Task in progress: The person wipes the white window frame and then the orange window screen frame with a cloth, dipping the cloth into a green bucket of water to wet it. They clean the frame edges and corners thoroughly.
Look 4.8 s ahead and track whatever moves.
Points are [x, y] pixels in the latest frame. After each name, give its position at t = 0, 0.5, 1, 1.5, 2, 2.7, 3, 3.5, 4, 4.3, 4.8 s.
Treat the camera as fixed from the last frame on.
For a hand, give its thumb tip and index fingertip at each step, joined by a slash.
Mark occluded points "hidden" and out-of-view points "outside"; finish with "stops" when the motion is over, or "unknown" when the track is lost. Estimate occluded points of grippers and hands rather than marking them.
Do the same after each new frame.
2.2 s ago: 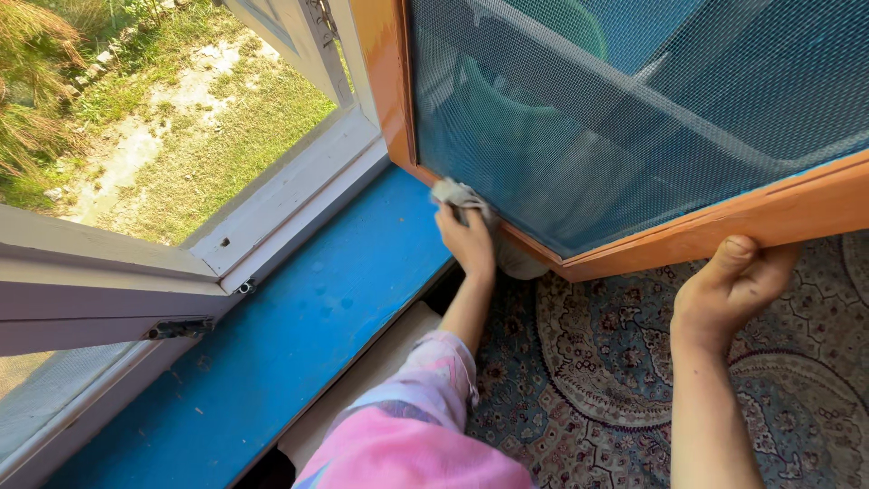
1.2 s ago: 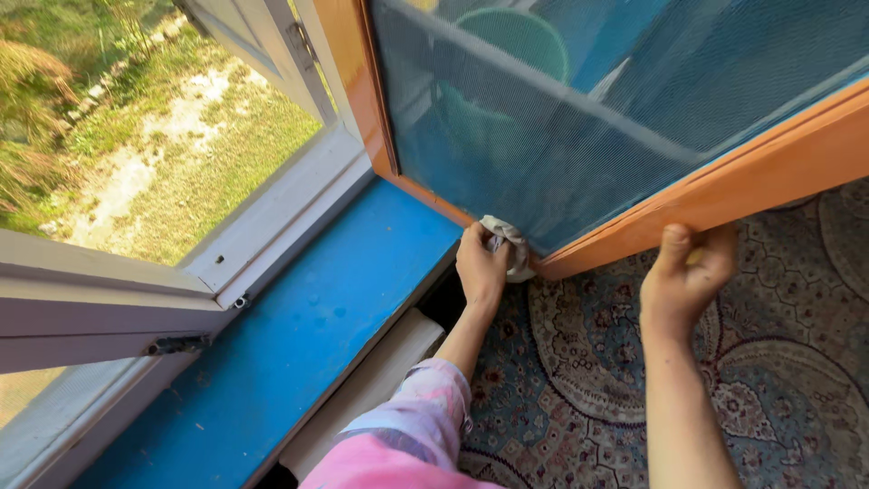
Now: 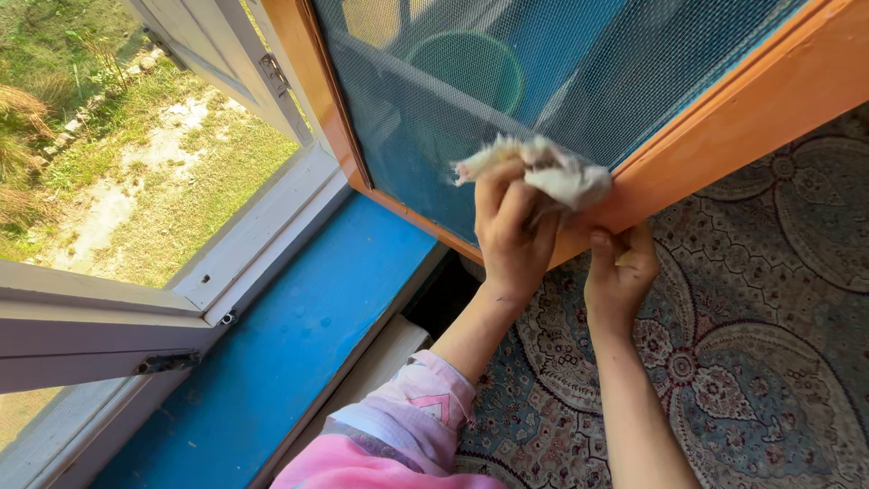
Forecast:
off-white cleaning cloth: [546, 170] [478, 257] [355, 133] [364, 187] [423, 222] [388, 179] [407, 176] [418, 102] [414, 184] [448, 133] [351, 188]
orange-framed mesh window screen: [523, 88] [518, 121] [518, 105] [504, 101] [502, 83] [507, 94] [513, 96] [531, 78] [518, 88] [524, 82] [526, 102]
left hand: [552, 207]/[542, 191] [489, 274]/[488, 261] [368, 160]/[350, 135] [354, 189]/[339, 180] [409, 221]/[396, 208] [411, 194]/[394, 182] [422, 185]/[409, 176] [440, 133]/[416, 108] [434, 192]/[401, 170] [473, 143]/[455, 116] [367, 187]/[358, 187]
right hand: [599, 229]/[611, 206] [600, 230]/[610, 214] [596, 226]/[605, 215] [595, 222]/[607, 217] [600, 221]/[608, 214] [600, 224]/[611, 216] [614, 216]/[614, 219] [615, 211]/[622, 202] [611, 219]/[614, 216] stops

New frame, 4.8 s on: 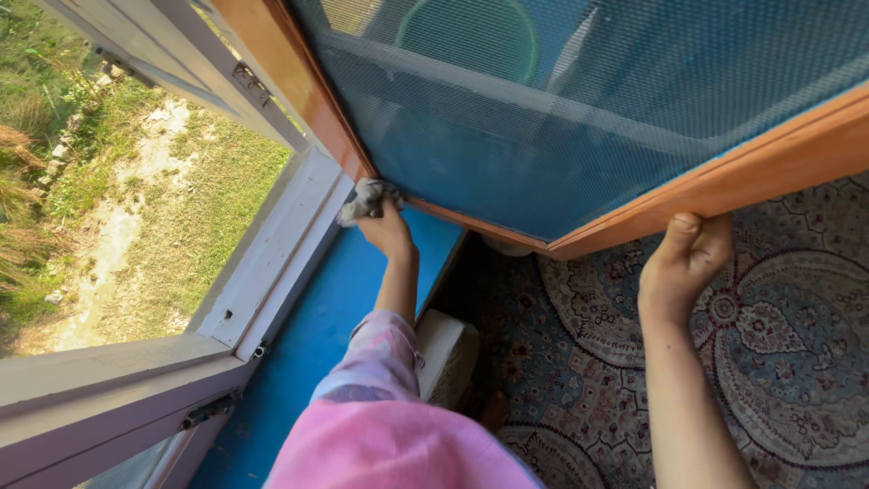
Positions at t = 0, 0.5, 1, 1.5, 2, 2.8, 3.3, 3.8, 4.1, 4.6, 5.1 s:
off-white cleaning cloth: [369, 200] [536, 249] [498, 235] [626, 260] [375, 194] [533, 262] [576, 264] [642, 229] [662, 101] hidden hidden
orange-framed mesh window screen: [557, 88] [581, 87] [588, 84] [562, 86] [570, 91] [568, 101] [569, 97] outside outside hidden hidden
left hand: [386, 196]/[376, 197] [549, 246]/[532, 243] [506, 240]/[494, 231] [641, 274]/[638, 260] [400, 198]/[378, 196] [539, 265]/[543, 260] [567, 262]/[582, 260] [620, 227]/[651, 220] [641, 112]/[667, 101] unknown
right hand: [686, 219]/[684, 203] [702, 220]/[691, 198] [689, 230]/[683, 204] [682, 237]/[680, 213] [685, 237]/[685, 214] [690, 234]/[683, 216] [693, 234]/[678, 216] [683, 204]/[649, 200] outside/[826, 57] unknown

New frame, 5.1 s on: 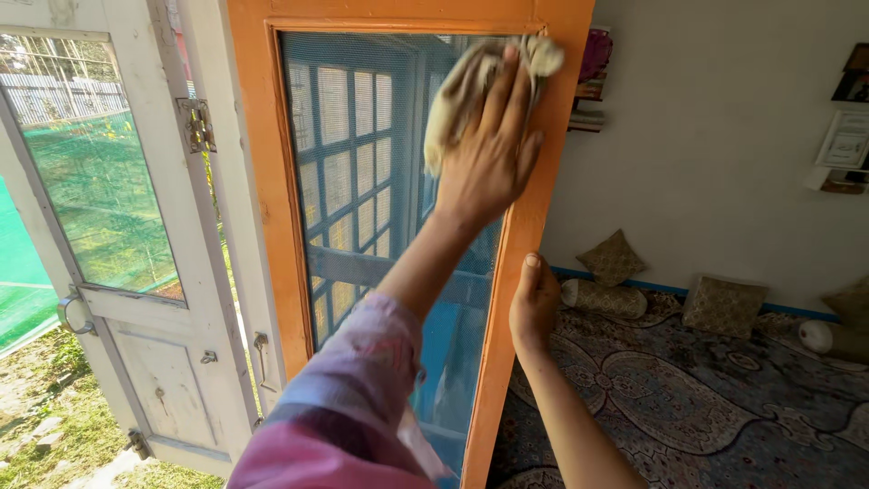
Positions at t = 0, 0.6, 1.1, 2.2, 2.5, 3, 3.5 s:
off-white cleaning cloth: [482, 88] [338, 81] [294, 82] [467, 243] [446, 372] [478, 90] [465, 168]
left hand: [537, 139]/[521, 70] [381, 119]/[372, 62] [323, 133]/[303, 77] [511, 299]/[489, 244] [482, 409]/[467, 365] [535, 140]/[503, 78] [521, 214]/[498, 163]
right hand: [532, 257]/[515, 274] [543, 268]/[531, 294] [538, 271]/[532, 300] [534, 277]/[517, 275] [536, 277]/[517, 266] [534, 274]/[516, 264] [517, 265]/[509, 260]

